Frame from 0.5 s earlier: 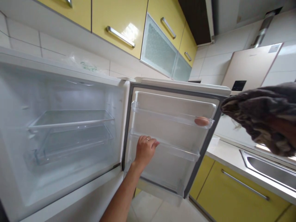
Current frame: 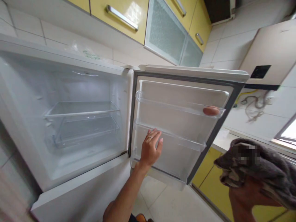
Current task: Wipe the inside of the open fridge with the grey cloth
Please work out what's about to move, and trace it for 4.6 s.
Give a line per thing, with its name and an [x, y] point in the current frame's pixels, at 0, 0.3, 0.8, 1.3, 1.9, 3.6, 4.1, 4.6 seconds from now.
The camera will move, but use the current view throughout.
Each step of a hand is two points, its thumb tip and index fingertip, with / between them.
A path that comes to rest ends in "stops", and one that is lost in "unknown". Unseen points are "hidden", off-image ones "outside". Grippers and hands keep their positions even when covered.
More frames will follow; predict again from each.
grey cloth: hidden hidden [109, 165] outside [39, 198] hidden hidden [115, 142]
left hand: [161, 139]/[163, 132] [154, 169]/[154, 156] [112, 196]/[87, 181] outside [45, 192]/[32, 196] unknown

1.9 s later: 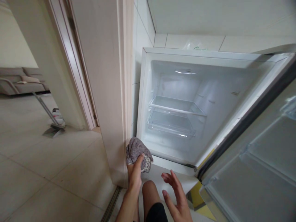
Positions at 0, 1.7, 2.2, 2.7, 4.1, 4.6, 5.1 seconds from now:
grey cloth: [139, 154] hidden hidden [184, 144] hidden hidden hidden

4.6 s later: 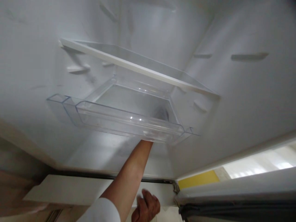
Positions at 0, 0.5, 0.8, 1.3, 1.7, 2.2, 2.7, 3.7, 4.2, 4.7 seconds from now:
grey cloth: hidden hidden [171, 162] [135, 158] [99, 143] [99, 143] [87, 165] [121, 141] [109, 136] [97, 131]
right hand: [140, 210]/[138, 199] [143, 204]/[139, 197] [143, 204]/[140, 198] [143, 203]/[142, 194] [141, 204]/[141, 194] [142, 204]/[140, 195] [112, 221]/[124, 185] [122, 129]/[129, 127] unknown

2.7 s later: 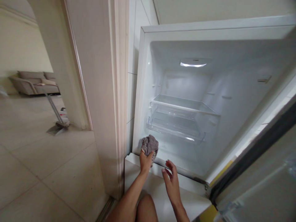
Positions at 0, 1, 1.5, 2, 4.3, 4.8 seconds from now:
grey cloth: [150, 146] [162, 143] [155, 139] [149, 135] hidden hidden
left hand: [153, 151]/[148, 144] [141, 163]/[146, 160] [143, 165]/[146, 164] [143, 167]/[145, 162] unknown
right hand: [165, 169]/[167, 162] [163, 135]/[166, 135] unknown

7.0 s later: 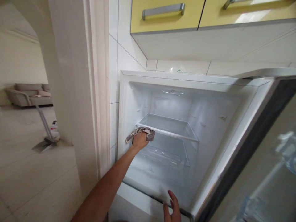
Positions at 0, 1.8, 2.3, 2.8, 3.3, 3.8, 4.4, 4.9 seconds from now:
grey cloth: [142, 134] hidden [172, 149] [160, 147] [149, 146] [149, 136] [150, 126] [147, 123]
right hand: [167, 201]/[168, 192] [160, 167]/[167, 158] [161, 170]/[167, 158] [161, 170]/[167, 158] [161, 170]/[167, 158] stops

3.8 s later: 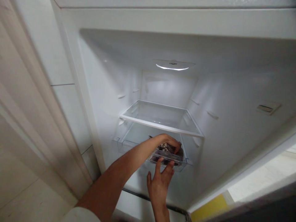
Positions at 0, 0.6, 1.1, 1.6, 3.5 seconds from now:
grey cloth: [139, 130] [140, 117] [136, 113] [141, 108] [184, 141]

